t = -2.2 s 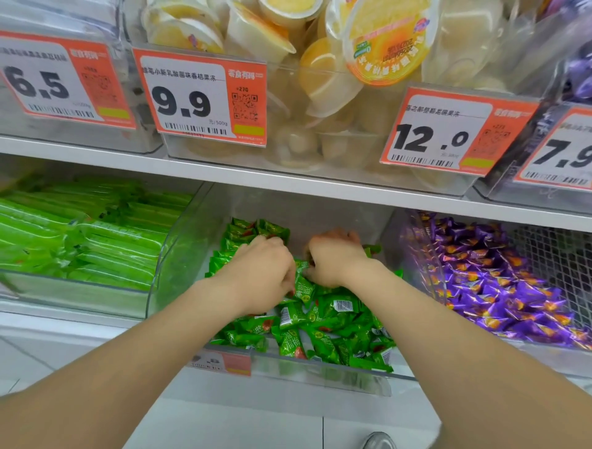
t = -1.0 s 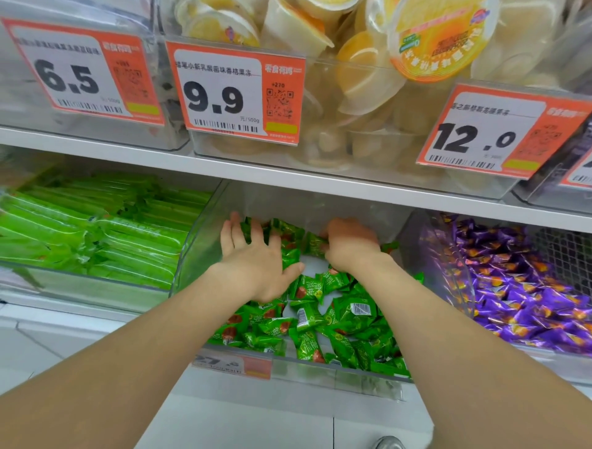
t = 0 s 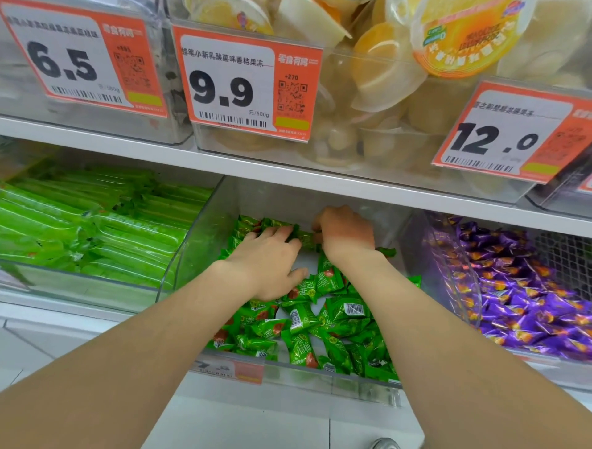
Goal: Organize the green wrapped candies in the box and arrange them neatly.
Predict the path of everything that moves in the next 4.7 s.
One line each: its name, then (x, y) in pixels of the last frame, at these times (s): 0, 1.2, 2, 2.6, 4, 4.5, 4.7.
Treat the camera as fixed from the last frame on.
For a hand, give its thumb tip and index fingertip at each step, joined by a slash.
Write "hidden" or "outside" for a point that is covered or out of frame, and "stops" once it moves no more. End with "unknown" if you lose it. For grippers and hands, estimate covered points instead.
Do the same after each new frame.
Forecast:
left hand: (306, 269)/(295, 245) (309, 245)/(295, 239) (300, 275)/(285, 239) (305, 270)/(291, 247) (268, 255)/(287, 243) (271, 254)/(279, 254) (279, 255)/(288, 258)
right hand: (322, 233)/(320, 227) (309, 250)/(312, 236) (307, 245)/(311, 232) (335, 254)/(327, 252) (322, 254)/(313, 238) (296, 286)/(305, 277) (305, 292)/(304, 269)

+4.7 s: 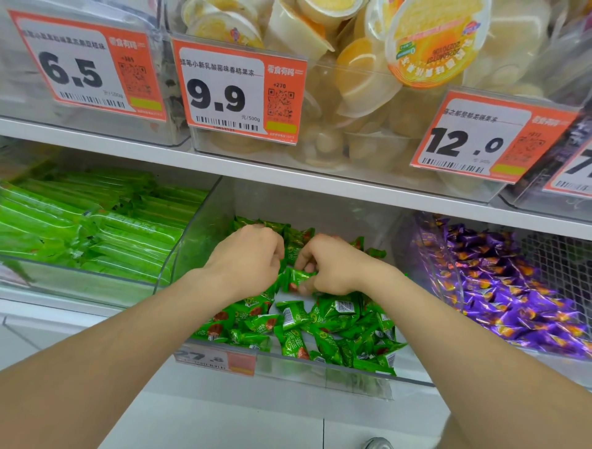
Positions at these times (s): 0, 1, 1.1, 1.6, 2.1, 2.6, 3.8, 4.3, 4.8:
green wrapped candy: (298, 279) (300, 263) (302, 266) (303, 265) (296, 262) hidden hidden hidden hidden
green wrapped candy: hidden hidden hidden hidden (292, 313) (304, 295) (295, 275) (295, 267) (299, 270)
left hand: (272, 254)/(282, 257) (308, 325)/(284, 338) (314, 326)/(287, 344) (314, 318)/(292, 332) (272, 281)/(276, 281) (274, 283)/(287, 268) (275, 279)/(275, 251) (272, 280)/(270, 259) (278, 282)/(283, 281)
right hand: (297, 290)/(297, 268) (308, 264)/(307, 253) (310, 263)/(306, 255) (317, 261)/(302, 255) (287, 326)/(282, 300) (301, 273)/(295, 278) (296, 278)/(297, 262) (288, 291)/(298, 255) (339, 306)/(320, 293)

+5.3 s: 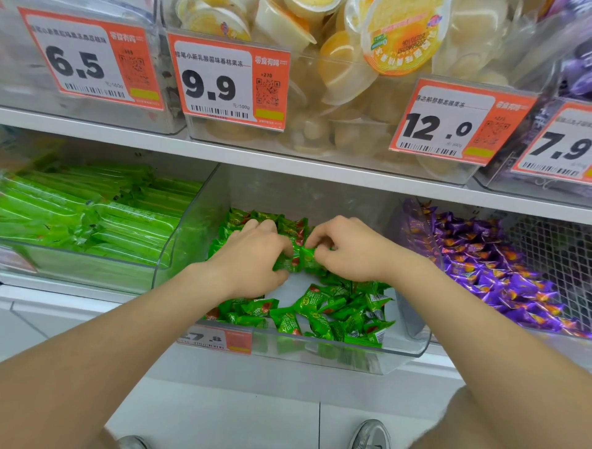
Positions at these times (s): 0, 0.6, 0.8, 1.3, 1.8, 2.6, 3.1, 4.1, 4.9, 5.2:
green wrapped candy: (307, 258) (294, 269) (287, 271) (286, 270) (289, 267) hidden hidden hidden hidden hidden
green wrapped candy: (312, 301) (312, 301) (312, 301) (312, 301) (309, 300) (288, 276) (279, 278) (282, 276) hidden hidden
green wrapped candy: (286, 322) (286, 322) (286, 322) (286, 322) (286, 322) (286, 322) (286, 322) (294, 313) (280, 285) (278, 287)
left hand: (290, 272)/(293, 249) (261, 259)/(267, 248) (260, 265)/(268, 258) (259, 266)/(267, 258) (269, 270)/(271, 276) (262, 278)/(261, 267) (249, 268)/(259, 268) (264, 309)/(270, 293) (252, 307)/(245, 282) (254, 311)/(246, 285)
right hand: (319, 247)/(307, 247) (300, 270)/(304, 265) (297, 269)/(295, 262) (294, 271)/(302, 250) (317, 302)/(301, 288) (292, 279)/(291, 265) (295, 277)/(290, 270) (286, 329)/(291, 296) (280, 295)/(291, 270) (285, 290)/(288, 274)

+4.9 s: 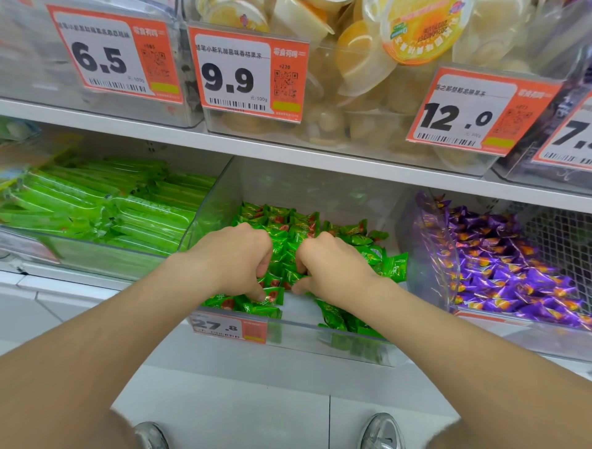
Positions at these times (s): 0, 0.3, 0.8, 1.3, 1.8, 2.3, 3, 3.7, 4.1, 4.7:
green wrapped candy: hidden hidden hidden hidden (271, 299) (275, 301) (290, 287) (299, 280) (303, 280) hidden
green wrapped candy: hidden hidden hidden hidden hidden (332, 316) (332, 316) (332, 316) (329, 308) (331, 255)
left hand: (266, 299)/(259, 274) (268, 302)/(260, 277) (245, 277)/(252, 269) (241, 277)/(255, 285) (255, 286)/(266, 281) (264, 286)/(266, 264) (261, 279)/(265, 268) (293, 281)/(292, 267) (288, 272)/(287, 276) (307, 269)/(325, 234)
right hand: (293, 288)/(303, 263) (298, 282)/(301, 267) (289, 286)/(287, 274) (295, 271)/(300, 266) (279, 276)/(270, 275) (288, 301)/(291, 294) (271, 283)/(283, 285) (307, 284)/(314, 268) (316, 322)/(313, 300) (334, 230)/(324, 227)

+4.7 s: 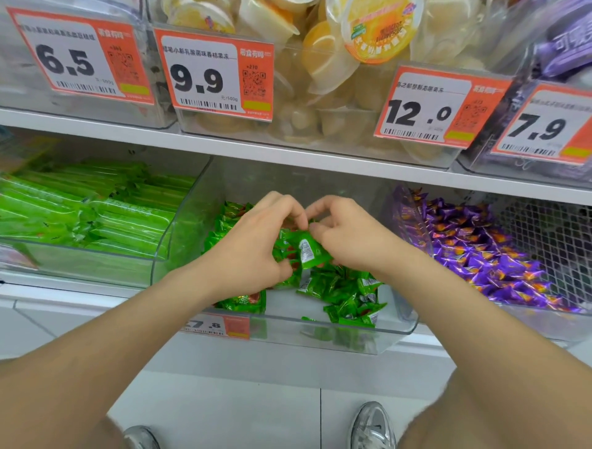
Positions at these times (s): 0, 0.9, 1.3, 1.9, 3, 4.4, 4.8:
green wrapped candy: (310, 250) (289, 274) (280, 287) (279, 284) (282, 287) hidden hidden
green wrapped candy: hidden hidden hidden hidden (294, 241) (279, 296) (285, 301)
left hand: (288, 264)/(303, 229) (258, 266)/(262, 256) (251, 280)/(258, 279) (256, 277)/(263, 271) (287, 251)/(293, 236) (249, 279)/(263, 279) (282, 281)/(288, 283)
right hand: (314, 225)/(303, 223) (299, 276)/(298, 266) (282, 293)/(284, 278) (291, 286)/(284, 278) (306, 241)/(314, 244) (283, 299)/(291, 284) (346, 320)/(320, 312)

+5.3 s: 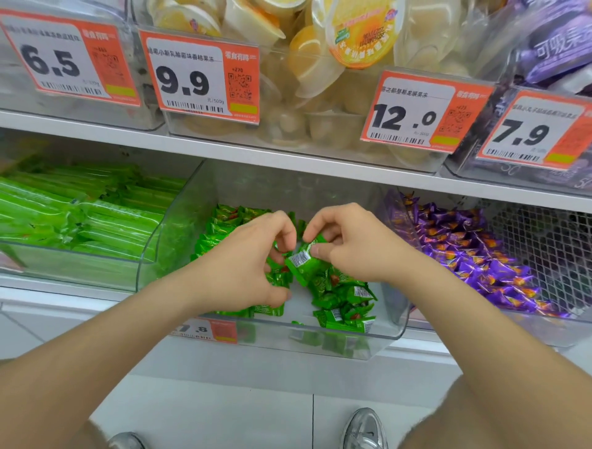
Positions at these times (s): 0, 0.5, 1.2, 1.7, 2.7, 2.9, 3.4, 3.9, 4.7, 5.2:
green wrapped candy: (304, 261) (277, 257) (257, 305) (269, 309) hidden hidden hidden hidden hidden hidden
green wrapped candy: hidden hidden hidden hidden (271, 276) (264, 302) (253, 310) (267, 315) stops
green wrapped candy: hidden hidden hidden hidden hidden hidden hidden (336, 323) (271, 251) (286, 234)
left hand: (291, 297)/(293, 251) (281, 255)/(276, 256) (238, 301)/(247, 285) (266, 290)/(265, 296) (263, 279)/(266, 264) (250, 292)/(258, 285) (235, 292)/(249, 303) (268, 291)/(271, 301) (273, 242)/(273, 240) (280, 228)/(280, 222)
right hand: (311, 248)/(306, 241) (278, 250)/(278, 251) (266, 311)/(267, 297) (296, 329)/(294, 318) (276, 269)/(276, 262) (275, 301)/(276, 288) (279, 307)/(273, 309) (334, 326)/(321, 317) (343, 240)/(334, 238) (312, 257)/(309, 233)

